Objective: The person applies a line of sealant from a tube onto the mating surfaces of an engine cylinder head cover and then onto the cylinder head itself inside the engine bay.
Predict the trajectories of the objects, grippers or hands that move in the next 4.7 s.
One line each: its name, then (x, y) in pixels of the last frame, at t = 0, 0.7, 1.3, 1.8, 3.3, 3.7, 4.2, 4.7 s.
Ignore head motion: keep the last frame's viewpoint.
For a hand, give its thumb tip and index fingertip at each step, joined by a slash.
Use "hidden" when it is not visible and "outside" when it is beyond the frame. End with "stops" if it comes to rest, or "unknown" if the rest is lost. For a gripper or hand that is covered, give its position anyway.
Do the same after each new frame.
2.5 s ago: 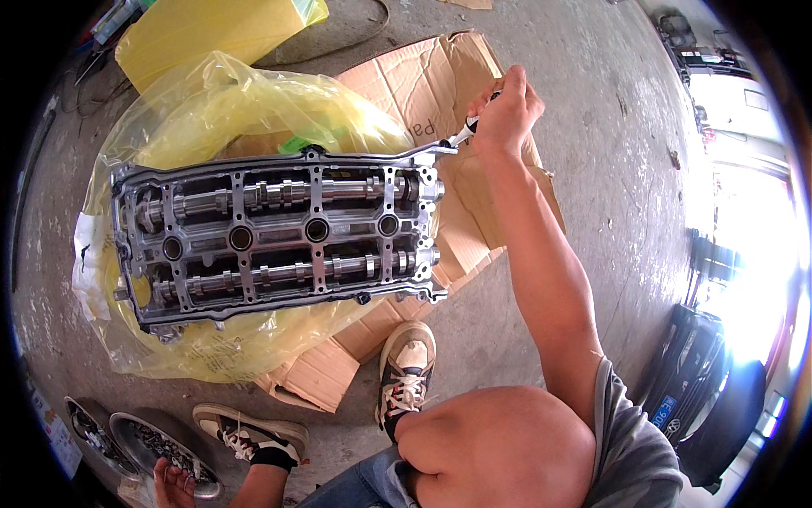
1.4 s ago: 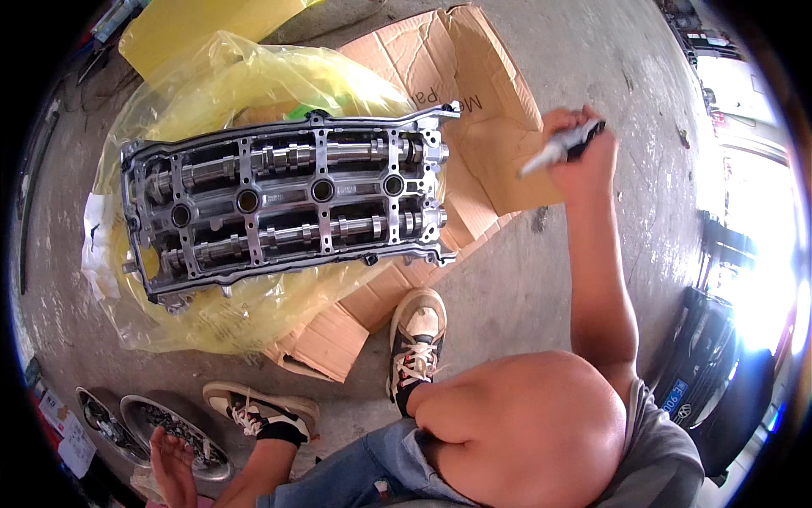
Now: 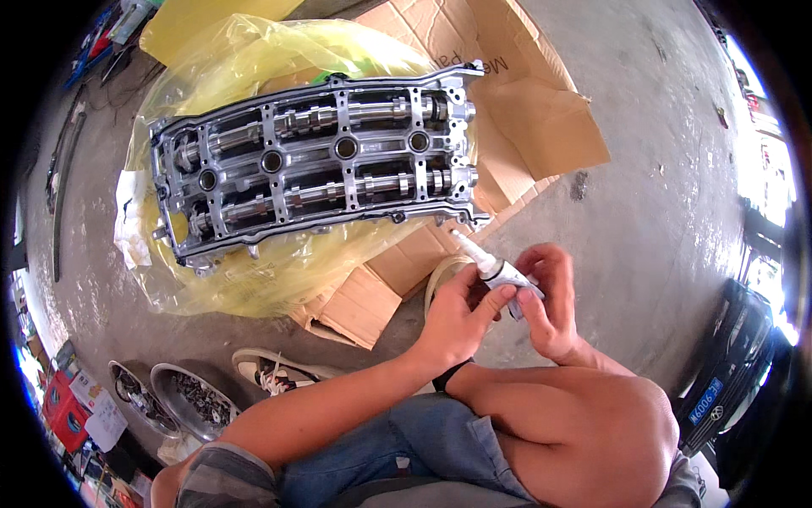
sealant tube with white nozzle: (502, 273) (489, 287) (484, 283) (487, 283) stops
left hand: (509, 285)/(504, 287) (493, 274)/(486, 289) (488, 270)/(481, 283) (492, 270)/(486, 285) (489, 270)/(485, 292) (493, 270)/(489, 291) (493, 264)/(488, 285) (493, 270)/(488, 293)
right hand: (526, 286)/(527, 264) (496, 291)/(487, 320) (492, 283)/(482, 313) (495, 283)/(486, 314) (494, 286)/(488, 316) (499, 285)/(492, 315) (497, 280)/(492, 309) (501, 284)/(495, 316)

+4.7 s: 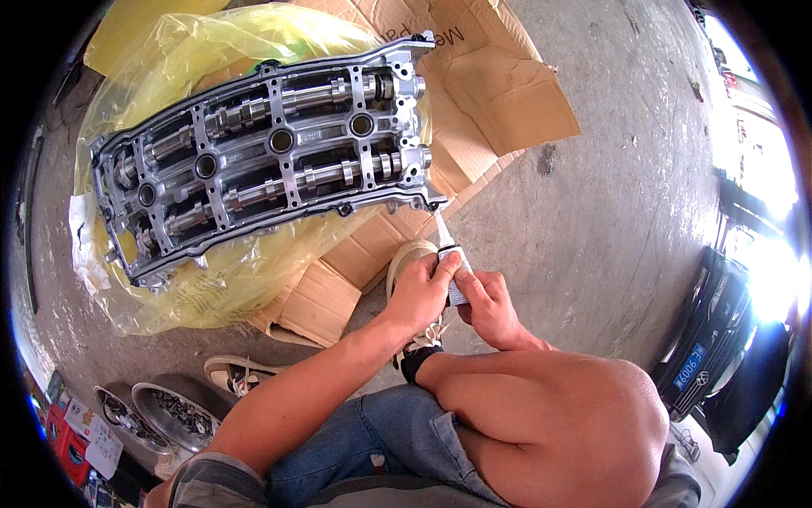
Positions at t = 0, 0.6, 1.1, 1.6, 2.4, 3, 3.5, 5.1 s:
sealant tube with white nozzle: (453, 269) (466, 271) (579, 106) hidden hidden hidden hidden hidden
left hand: (453, 255)/(450, 279) (473, 273)/(460, 276) (447, 328)/(445, 290) (97, 494)/(104, 492) unknown
right hand: (463, 270)/(459, 303) (469, 289)/(469, 307) (598, 97)/(576, 108) (684, 338)/(671, 348) unknown

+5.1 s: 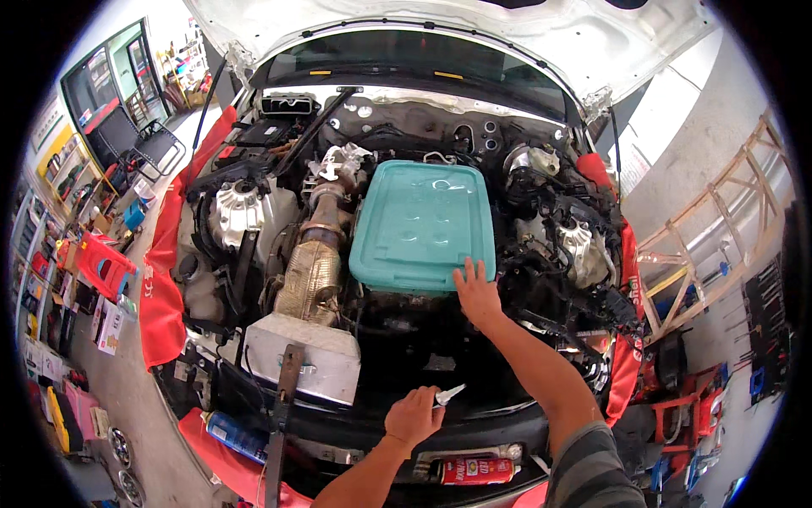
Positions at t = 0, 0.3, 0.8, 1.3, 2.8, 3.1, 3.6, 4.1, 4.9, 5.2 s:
sealant tube with white nozzle: (440, 399) (436, 396) (439, 397) (438, 397) hidden (643, 395) (691, 387) (708, 427) hidden hidden
teal plastic lid: (424, 225) (446, 223) (499, 237) (712, 296) outside (697, 499) (708, 421) (706, 417) (706, 417) hidden
left hand: (442, 405)/(436, 389) (436, 403)/(430, 388) (439, 404)/(433, 388) (437, 406)/(432, 390) (555, 371)/(543, 352) (652, 394)/(647, 382) (692, 395)/(689, 390) (707, 433)/(707, 430) unknown
right hand: (470, 292)/(462, 270) (502, 267)/(498, 257) (578, 299)/(577, 280) (715, 432)/(721, 424) unknown

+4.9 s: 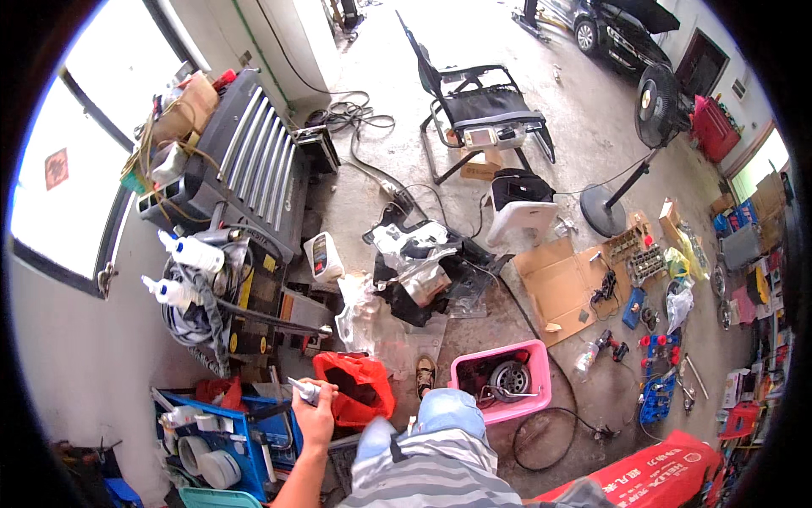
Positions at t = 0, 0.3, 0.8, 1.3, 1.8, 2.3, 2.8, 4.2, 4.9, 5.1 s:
sealant tube with white nozzle: (310, 392) (270, 283) (317, 172) (337, 195) (349, 202) (364, 199) (362, 196) (357, 189) (377, 174) (408, 179)
white power plug with cord: hidden hidden hidden (373, 215) (383, 190) (392, 191) (394, 193) (387, 193) stops
left hand: (326, 384)/(318, 383) (289, 274)/(282, 276) (325, 169)/(321, 171) (341, 191)/(339, 194) (356, 198)/(354, 202) (368, 196)/(365, 199) (365, 190)/(365, 196) (366, 188)/(364, 190) (380, 182)/(380, 181) (412, 190)/(412, 187)
right hand: (481, 447)/(482, 444) (456, 428)/(457, 426) (458, 277)/(464, 271) (375, 218)/(374, 215) (375, 196)/(380, 193) (394, 191)/(395, 191) (393, 191)/(395, 190) (419, 217)/(423, 215) (355, 427)/(351, 436) (364, 433)/(361, 438)

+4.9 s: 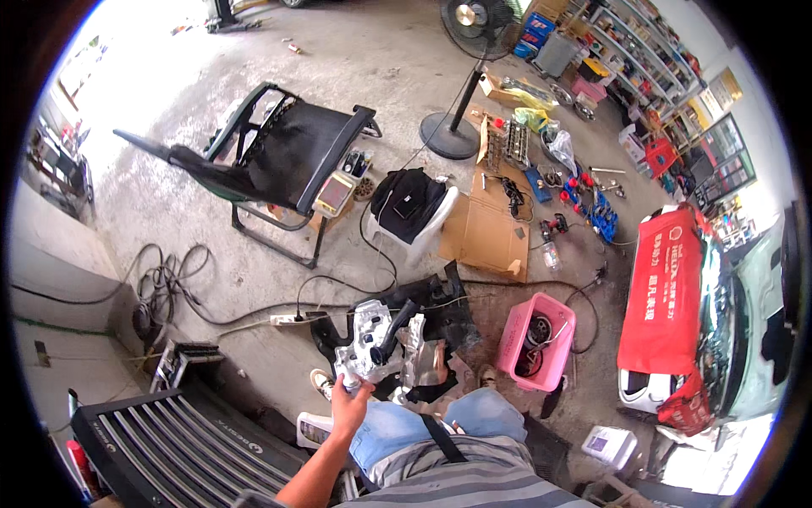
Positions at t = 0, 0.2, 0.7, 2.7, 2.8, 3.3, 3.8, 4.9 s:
sealant tube with white nozzle: (350, 378) (402, 358) (568, 279) (677, 216) (685, 233) (705, 277) (714, 276) hidden
left hand: (368, 383)/(363, 382) (419, 361)/(414, 359) (568, 285)/(567, 284) (678, 220)/(677, 219) (686, 236)/(685, 236) (707, 278)/(707, 280) (715, 278)/(714, 281) (710, 257)/(709, 256)
right hand: (548, 481)/(550, 485) (545, 473)/(544, 476) (600, 436)/(598, 434) (624, 306)/(619, 310) (661, 284)/(660, 289) (705, 275)/(703, 277) (714, 285)/(713, 286) (705, 299)/(708, 303)

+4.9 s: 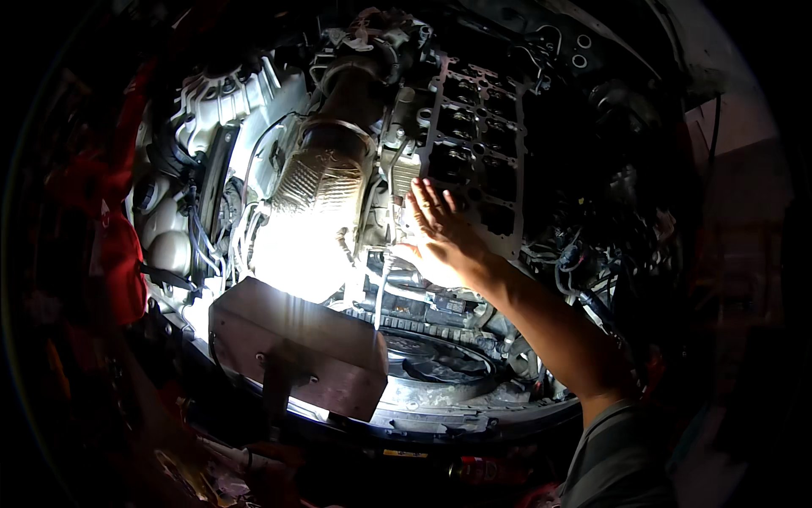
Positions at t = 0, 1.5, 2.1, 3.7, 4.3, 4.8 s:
sealant tube with white nozzle: hidden (343, 471) (370, 473) (465, 412) (472, 416) (477, 418)
left hand: (289, 466)/(280, 456) (388, 484)/(377, 465) (411, 480)/(413, 475) (465, 451)/(479, 434) (479, 453)/(481, 423) (481, 458)/(483, 429)
right hand: (401, 241)/(411, 189) (500, 276)/(495, 240) (500, 286)/(497, 245) (519, 131)/(534, 113) (491, 120)/(518, 105) (489, 256)/(521, 206)

